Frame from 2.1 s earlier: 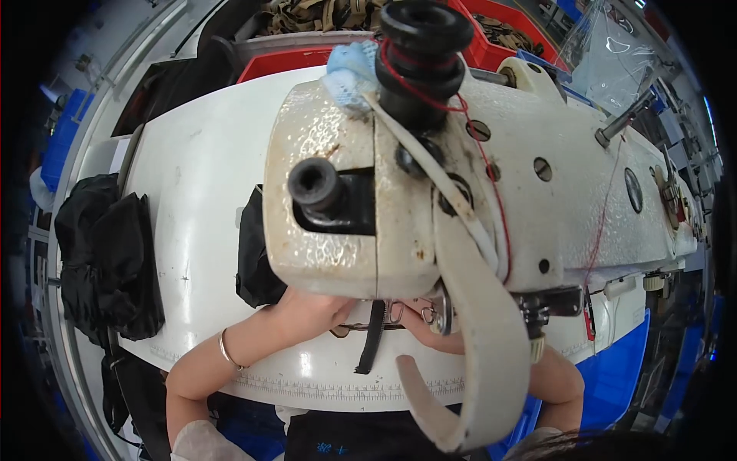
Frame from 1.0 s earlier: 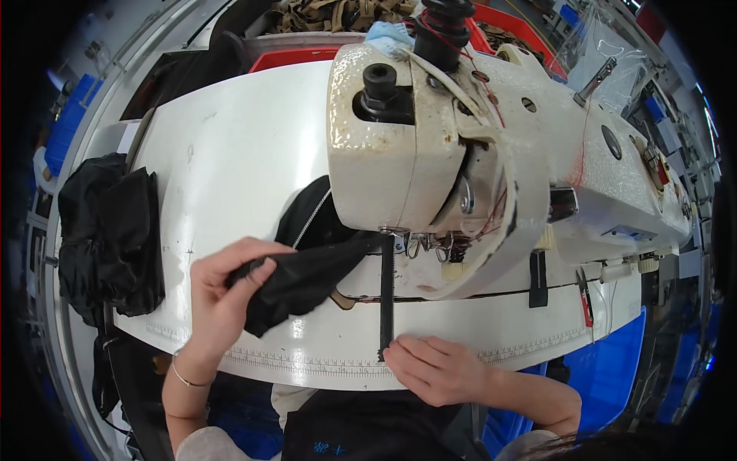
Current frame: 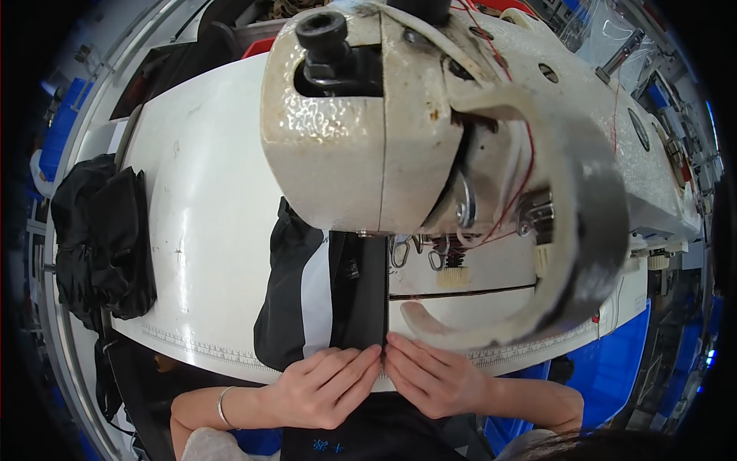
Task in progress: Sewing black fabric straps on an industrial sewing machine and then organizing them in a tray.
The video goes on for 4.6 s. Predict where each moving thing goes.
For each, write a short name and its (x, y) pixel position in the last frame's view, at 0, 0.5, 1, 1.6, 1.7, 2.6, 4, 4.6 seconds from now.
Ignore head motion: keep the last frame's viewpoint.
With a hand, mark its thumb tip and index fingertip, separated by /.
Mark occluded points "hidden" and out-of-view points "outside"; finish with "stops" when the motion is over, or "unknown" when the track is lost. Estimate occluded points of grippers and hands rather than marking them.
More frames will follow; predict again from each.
black fabric pouch with grey stripe: (313, 294) (313, 296) (285, 274) hidden hidden hidden (303, 142) (333, 385)
left hand: (356, 376)/(370, 361) (356, 373)/(373, 355) (357, 317)/(378, 291) (348, 293)/(367, 274) unknown
right hand: (409, 379)/(398, 360) (411, 380)/(398, 359) (420, 327)/(401, 304) (405, 299)/(402, 288) (408, 301)/(402, 285) (410, 304)/(404, 287) (417, 278)/(401, 269) (429, 384)/(441, 378)

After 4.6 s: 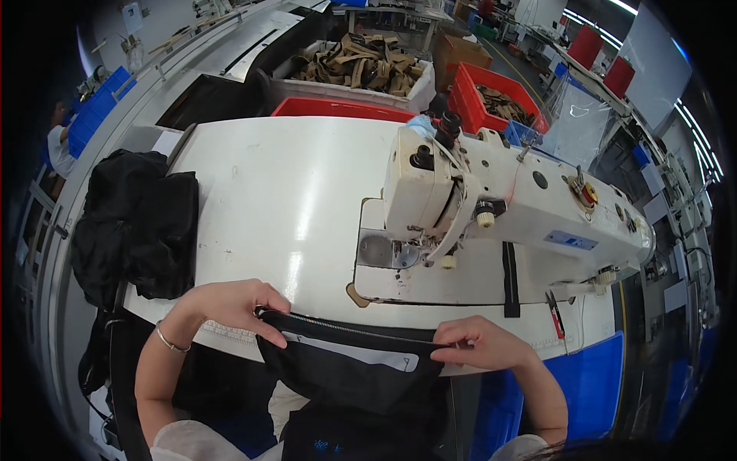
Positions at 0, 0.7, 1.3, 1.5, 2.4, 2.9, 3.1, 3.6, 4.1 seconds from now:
black fabric pouch with grey stripe: (355, 366) (502, 377) (565, 397) (530, 406) (522, 394) (523, 414) stops
left hand: (286, 349)/(278, 328) (393, 394)/(409, 393) (401, 412)/(419, 406) (406, 415)/(423, 413) (397, 349)/(402, 337) (383, 355)/(382, 349) (383, 369)/(382, 360) (371, 379)/(372, 374) (389, 373)/(393, 364)
right hand: (430, 362)/(438, 363) (513, 403)/(530, 384) (552, 423)/(576, 412) (509, 425)/(538, 404) (491, 407)/(514, 387) (446, 402)/(458, 397) (402, 376)/(413, 368) (400, 393)/(413, 392) (414, 381)/(418, 373)

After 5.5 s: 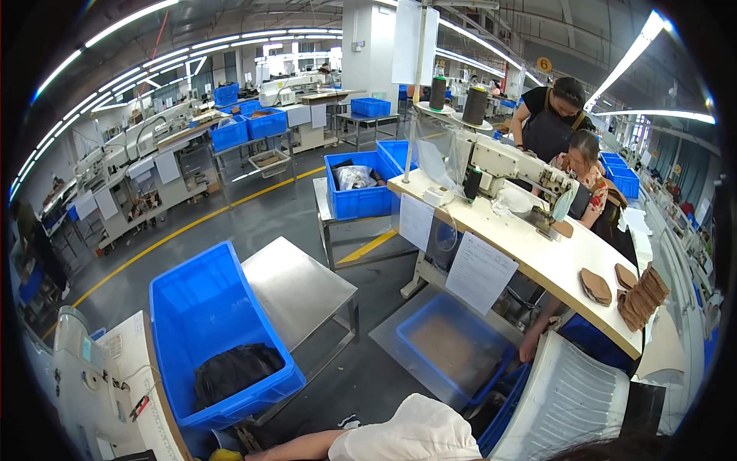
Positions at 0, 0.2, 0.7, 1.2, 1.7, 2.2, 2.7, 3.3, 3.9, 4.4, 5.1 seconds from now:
right hand: outside/(268, 459) outside/(270, 459) (280, 450)/(277, 447) (260, 460)/outside outside unknown

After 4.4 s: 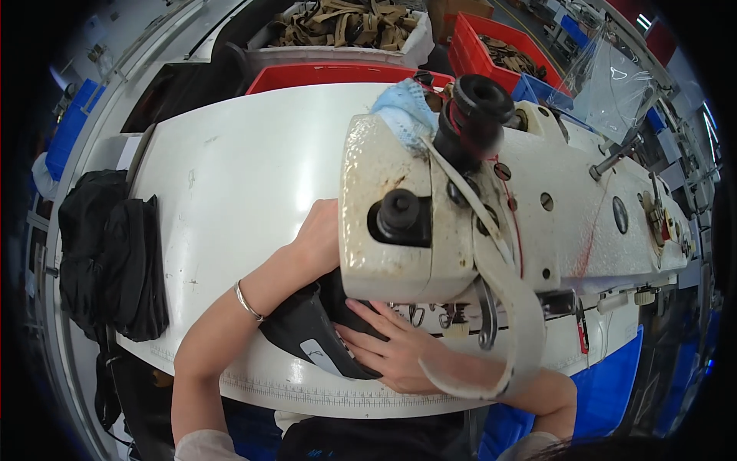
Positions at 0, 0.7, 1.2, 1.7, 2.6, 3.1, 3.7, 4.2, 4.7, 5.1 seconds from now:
black fabric pouch with grey stripe: (320, 323) (316, 305) (315, 317) (315, 317) (315, 317) (315, 317) (315, 317) (304, 261) (278, 255) (280, 250)
black zipper strip: (540, 295) (540, 295) (509, 263) (389, 414) outside outside (402, 437) (398, 357) (395, 361) (397, 365)
left hand: (363, 229)/(365, 207) (344, 230)/(359, 197) (409, 392)/(430, 371) (410, 432)/(421, 432) (341, 457)/(343, 453) outside (377, 428)/(387, 415) (344, 328)/(349, 310) (363, 320)/(380, 298) (353, 316)/(375, 298)
right hand: (377, 376)/(348, 346) (452, 314)/(444, 288) (505, 291)/(512, 287) (411, 417)/(412, 398) outside (518, 449)/(476, 442) (404, 441)/(395, 429) (428, 330)/(413, 310) (415, 330)/(404, 313) (411, 354)/(395, 335)

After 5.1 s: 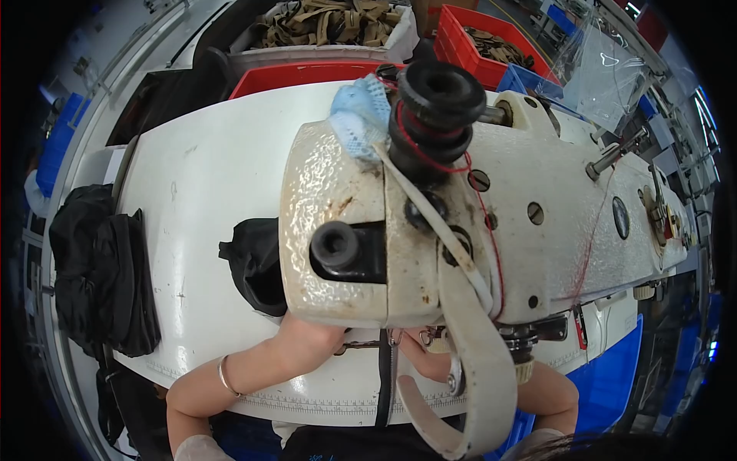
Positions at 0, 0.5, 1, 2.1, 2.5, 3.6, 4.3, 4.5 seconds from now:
black fabric pouch with grey stripe: (258, 263) (245, 263) (240, 265) (247, 268) (250, 279) (265, 262) (272, 271) (276, 292)
black zipper strip: (387, 371) (375, 375) (371, 376) (377, 377) (375, 377) (380, 368) (378, 366) (374, 366)
left hand: (338, 324)/(359, 304) (336, 325)/(359, 307) (335, 329)/(357, 312) (344, 331)/(362, 318) (350, 338)/(364, 320) (348, 316)/(364, 298) (326, 341)/(332, 324) (336, 335)/(328, 324)
right hand: (400, 359)/(382, 341) (390, 344)/(379, 320) (383, 346)/(371, 319) (416, 328)/(397, 317) (400, 340)/(392, 324) (403, 330)/(391, 321) (411, 333)/(393, 321) (395, 342)/(382, 331)

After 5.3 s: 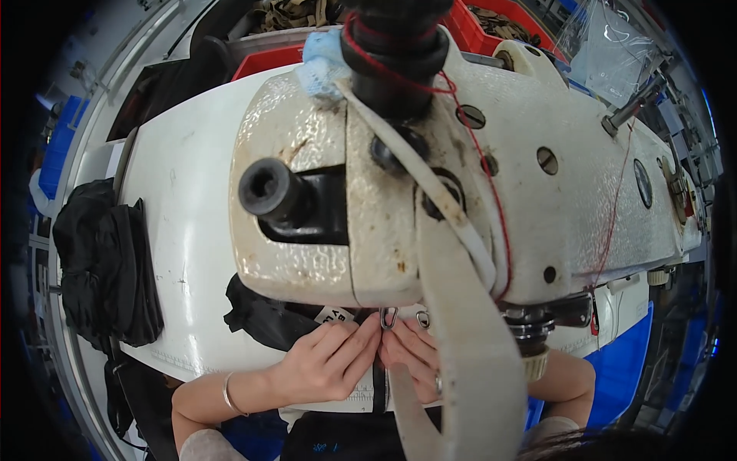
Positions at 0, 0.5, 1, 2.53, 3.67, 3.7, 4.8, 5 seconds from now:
black fabric pouch with grey stripe: (274, 316) (274, 316) (257, 267) (311, 324) (322, 321) (322, 320) (279, 243) (260, 221)
black zipper strip: (379, 371) (378, 370) (378, 346) (378, 336) (385, 326) (384, 326) (385, 328) (373, 321)
left hand: (355, 357)/(369, 333) (355, 354)/(370, 333) (347, 305)/(363, 286) (337, 407)/(353, 398) (360, 396)/(373, 384) (361, 396)/(373, 384) (359, 320)/(378, 300) (343, 304)/(357, 286)
right hand: (396, 362)/(394, 348) (396, 357)/(394, 348) (408, 312)/(375, 294) (396, 410)/(390, 401) (400, 420)/(395, 403) (399, 421)/(395, 403) (408, 335)/(395, 317) (402, 321)/(394, 309)

